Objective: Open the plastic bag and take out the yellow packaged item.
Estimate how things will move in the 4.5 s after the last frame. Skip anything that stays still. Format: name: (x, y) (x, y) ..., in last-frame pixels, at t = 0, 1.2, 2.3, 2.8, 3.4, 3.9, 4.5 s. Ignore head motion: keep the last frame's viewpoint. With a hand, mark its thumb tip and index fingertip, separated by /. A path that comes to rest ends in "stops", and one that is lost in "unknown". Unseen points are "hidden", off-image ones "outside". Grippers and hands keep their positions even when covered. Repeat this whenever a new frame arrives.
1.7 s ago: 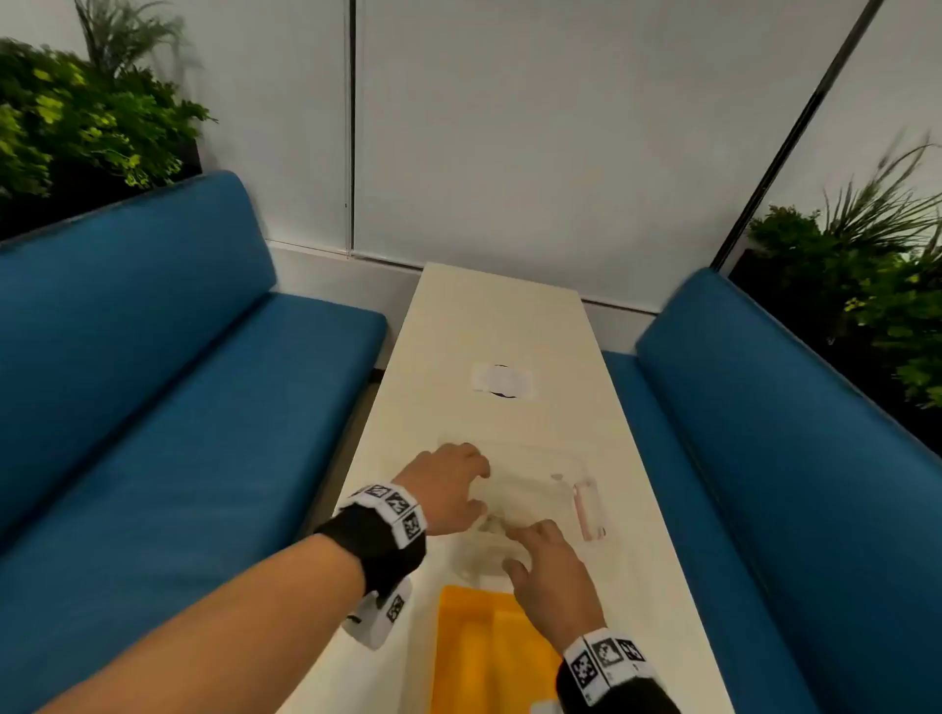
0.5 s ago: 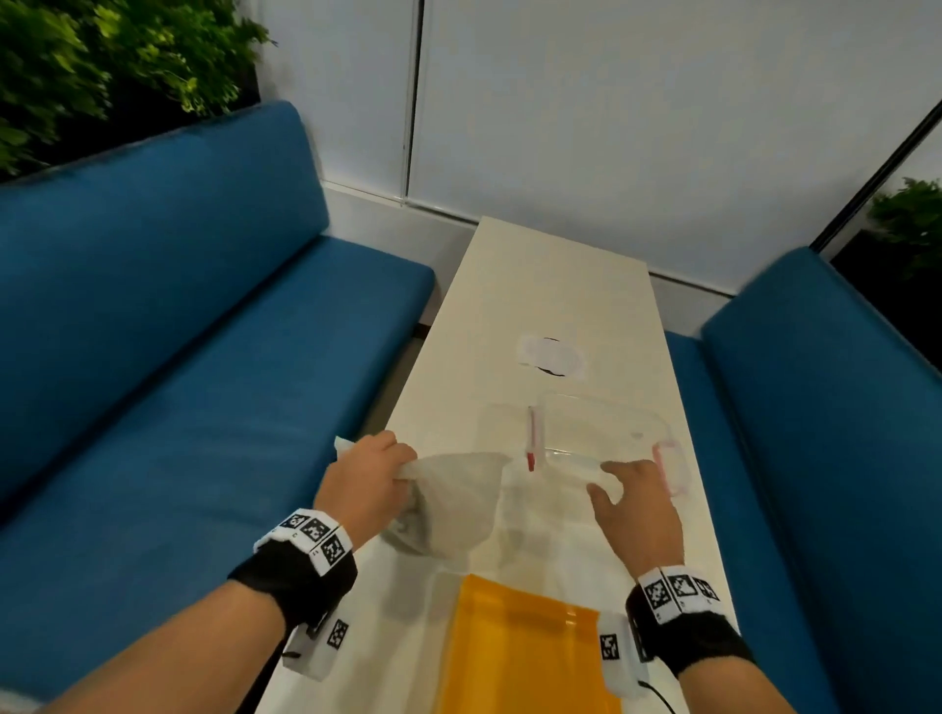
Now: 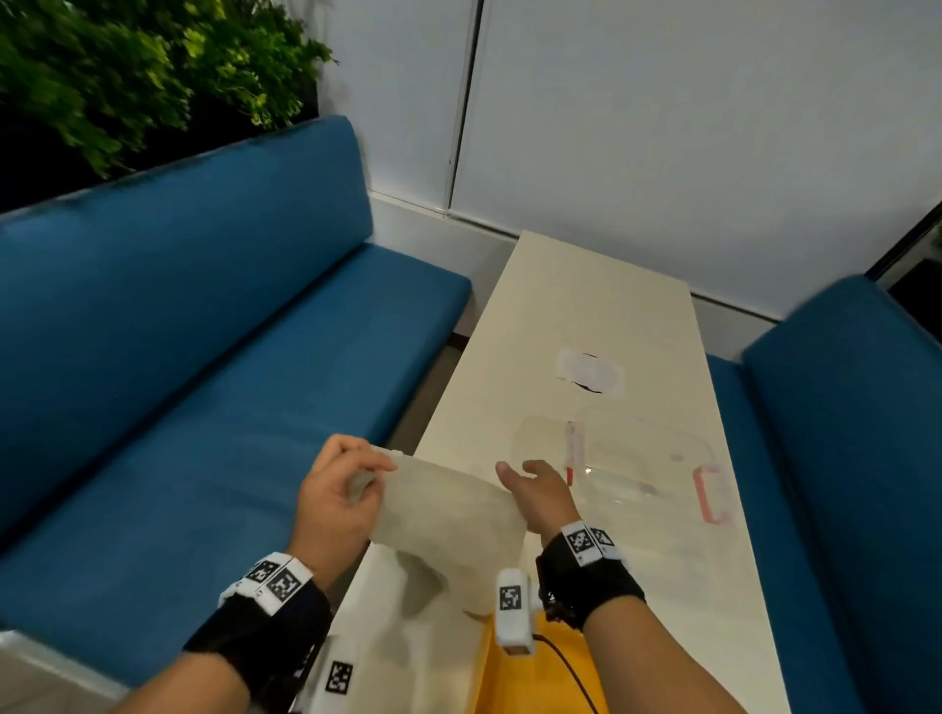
translucent plastic bag: (449, 523) (414, 524) (435, 512) (423, 515) (431, 488) (460, 429) (465, 520)
left hand: (376, 479)/(395, 467) (350, 473)/(344, 482) (360, 437)/(369, 438) (378, 456)/(374, 449) (397, 421)/(392, 422) (410, 382)/(418, 391) (394, 529)/(406, 537)
right hand: (494, 465)/(516, 467) (459, 454)/(451, 462) (541, 468)/(554, 471) (506, 461)/(505, 467) (496, 414)/(514, 429) (513, 405)/(529, 405) (546, 553)/(521, 540)

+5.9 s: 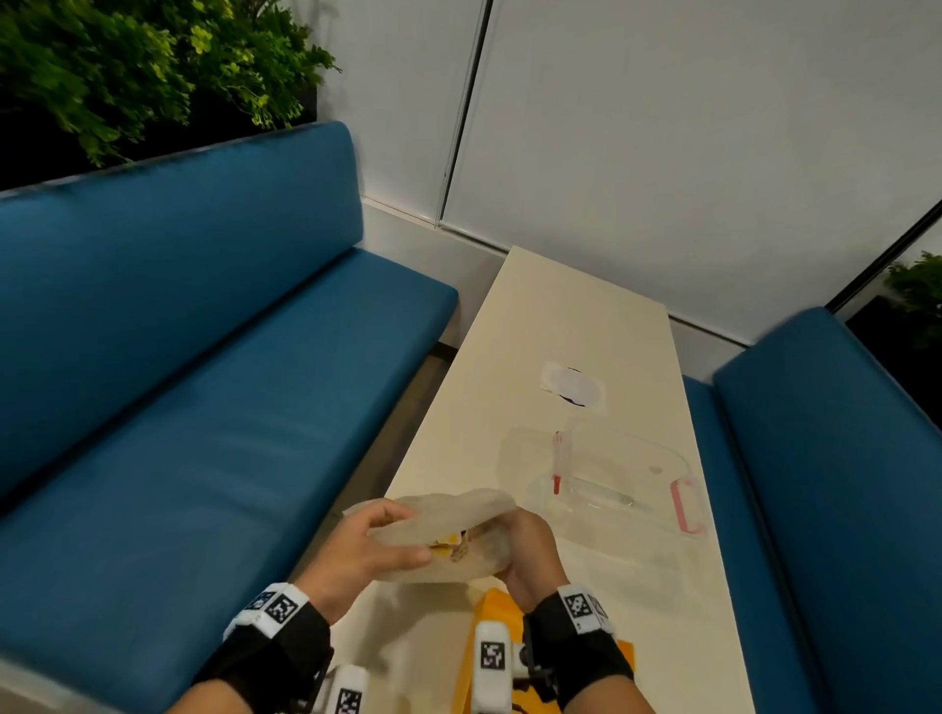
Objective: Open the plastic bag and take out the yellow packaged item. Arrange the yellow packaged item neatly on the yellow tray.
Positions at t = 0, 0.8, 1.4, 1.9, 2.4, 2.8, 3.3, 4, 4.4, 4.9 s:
translucent plastic bag: (445, 536) (442, 547) (426, 522) (426, 521) (431, 515) (436, 514) (443, 522) (451, 537) (450, 562) (431, 610)
bunch of yellow-tagged tea bags: hidden hidden hidden hidden hidden hidden hidden (469, 535) (459, 497) (435, 495)
left hand: (435, 554)/(420, 527) (418, 529)/(440, 529) (447, 578)/(444, 487) (456, 534)/(460, 522) (450, 544)/(459, 523) (439, 559)/(463, 515) (463, 541)/(475, 525) (453, 535)/(492, 519) (461, 500)/(487, 478) (455, 500)/(451, 467)
right hand: (488, 512)/(474, 526) (484, 510)/(490, 510) (493, 498)/(486, 500) (507, 503)/(500, 496) (500, 506)/(494, 510) (503, 507)/(498, 511) (511, 508)/(509, 508) (526, 506)/(518, 507) (519, 513)/(512, 515) (458, 564)/(461, 496)

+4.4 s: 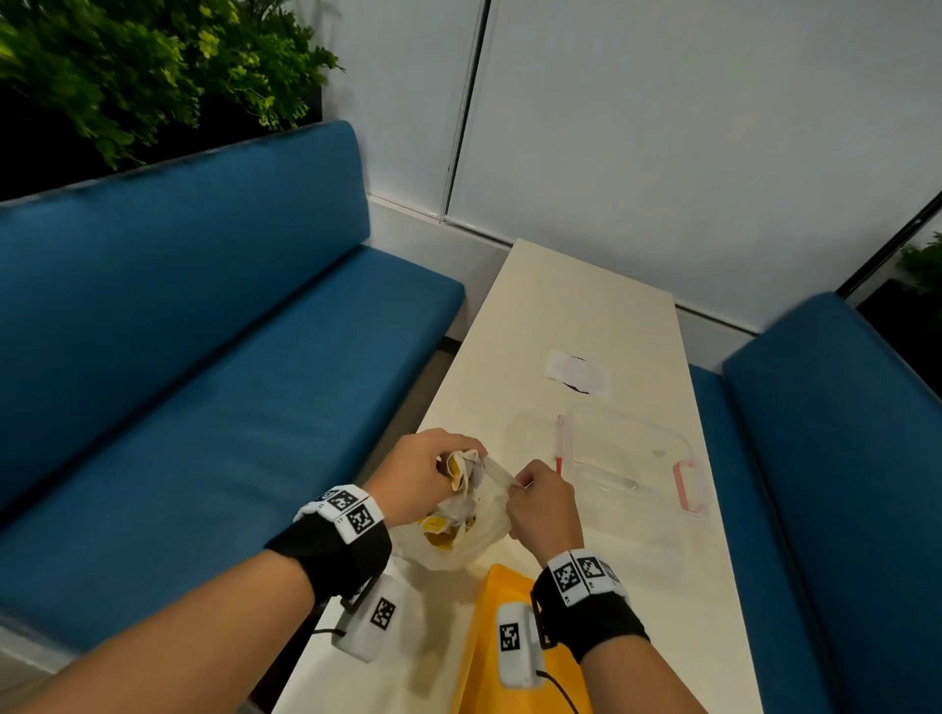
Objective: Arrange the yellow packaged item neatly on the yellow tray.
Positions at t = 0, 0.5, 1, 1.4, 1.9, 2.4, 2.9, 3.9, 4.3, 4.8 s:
bunch of yellow-tagged tea bags: (461, 474) (437, 470) (426, 506) (426, 497) (429, 504) (424, 508) (419, 519) (450, 645) outside outside
yellow-tagged tea bag: hidden hidden hidden hidden hidden hidden (465, 510) (508, 597) (474, 618) (459, 626)
left hand: (462, 477)/(487, 455) (456, 474)/(452, 445) (433, 495)/(449, 488) (427, 494)/(439, 476) (451, 512)/(441, 489) (450, 522)/(438, 492) (440, 538)/(431, 499) (458, 677)/(471, 634) outside outside
right hand: (519, 490)/(512, 492) (459, 534)/(461, 469) (432, 521)/(421, 475) (448, 509)/(454, 500) (460, 506)/(465, 499) (462, 493)/(464, 458) (475, 497)/(455, 484) (513, 585)/(510, 588) (482, 605)/(476, 606) (464, 603)/(469, 605)

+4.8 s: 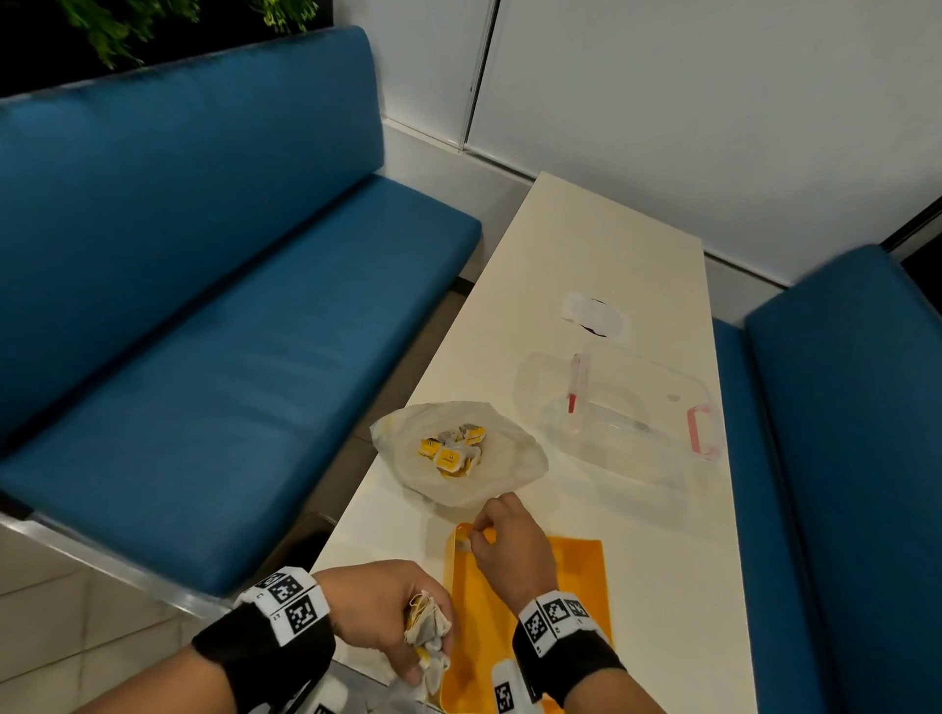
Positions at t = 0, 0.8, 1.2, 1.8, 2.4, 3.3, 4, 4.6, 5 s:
bunch of yellow-tagged tea bags: (427, 633) (421, 571) (418, 536) (417, 531) (416, 531) (424, 525) (411, 546) (411, 545) (414, 534)
yellow-tagged tea bag: hidden hidden hidden hidden (445, 555) (467, 532) (478, 535) (480, 585) (469, 574)
left hand: (433, 670)/(463, 640) (431, 607)/(442, 570) (436, 552)/(443, 527) (441, 530)/(447, 522) (450, 533)/(452, 530) (463, 566)/(452, 523) (436, 581)/(431, 544) (438, 579)/(430, 541) (442, 573)/(431, 537)
right hand: (472, 525)/(476, 527) (498, 530)/(497, 526) (433, 588)/(431, 562) (443, 564)/(435, 551) (454, 565)/(453, 563) (475, 525)/(480, 527) (493, 521)/(492, 527) (501, 575)/(487, 574) (486, 572)/(476, 566)

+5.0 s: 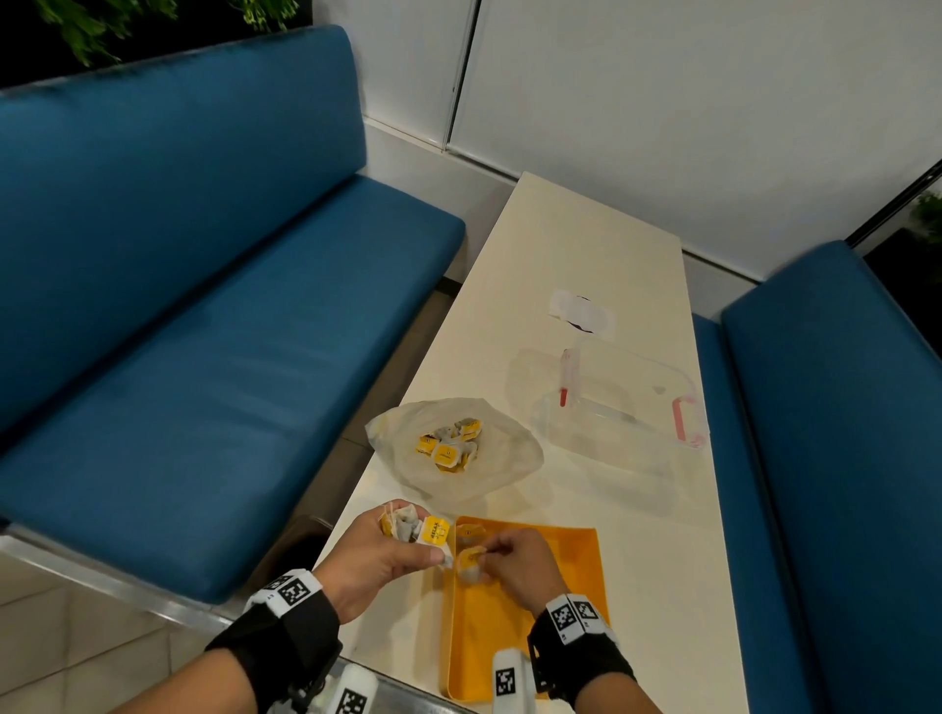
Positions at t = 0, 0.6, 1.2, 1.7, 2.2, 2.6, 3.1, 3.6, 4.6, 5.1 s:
bunch of yellow-tagged tea bags: (417, 529) (432, 543) (440, 541) (429, 531) (415, 519) (410, 516) (435, 528) (434, 527) (432, 540) (433, 538)
yellow-tagged tea bag: hidden hidden hidden (461, 545) (456, 546) (473, 539) (475, 532) (478, 529) (469, 553) (466, 543)
left hand: (445, 564)/(433, 531) (456, 580)/(446, 546) (462, 588)/(455, 545) (453, 545)/(450, 530) (448, 532)/(449, 527) (438, 535)/(440, 523) (470, 557)/(474, 545) (467, 553)/(463, 541) (449, 565)/(435, 573) (448, 569)/(439, 572)
right hand: (486, 563)/(477, 558) (469, 547)/(469, 541) (467, 557)/(455, 528) (472, 557)/(472, 544) (471, 552)/(476, 541) (487, 539)/(496, 532) (478, 518)/(490, 516) (481, 532)/(489, 535) (470, 574)/(472, 567) (469, 553)/(462, 555)

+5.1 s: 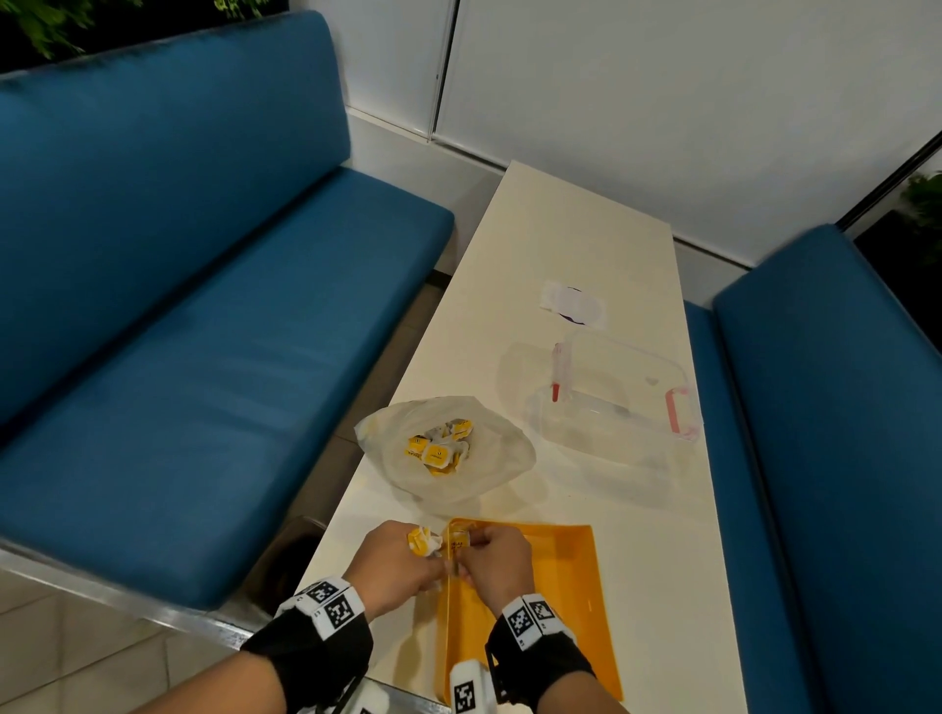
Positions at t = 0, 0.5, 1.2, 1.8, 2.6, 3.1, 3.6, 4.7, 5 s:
bunch of yellow-tagged tea bags: (425, 542) (411, 538) (409, 522) (401, 526) (399, 533) (423, 559) (430, 562) (415, 560) (405, 533)
yellow-tagged tea bag: (459, 545) (460, 569) (460, 569) (460, 569) (460, 569) hidden hidden hidden hidden
yellow-tagged tea bag: hidden hidden (450, 539) (451, 525) (490, 536) (465, 578) hidden hidden hidden
yellow-tagged tea bag: hidden hidden hidden hidden hidden hidden hidden (440, 563) (451, 545)
left hand: (441, 572)/(432, 576) (421, 507)/(433, 521) (417, 495)/(434, 507) (410, 506)/(430, 517) (428, 536)/(432, 543) (458, 568)/(461, 572) (465, 577)/(461, 581) (438, 525)/(459, 545) (434, 526)/(448, 536)
right hand: (463, 555)/(455, 558) (463, 547)/(461, 523) (462, 536)/(465, 539) (467, 529)/(464, 523) (499, 543)/(501, 545) (467, 579)/(473, 577) (464, 570)/(468, 565) (450, 560)/(446, 534) (462, 543)/(459, 532)

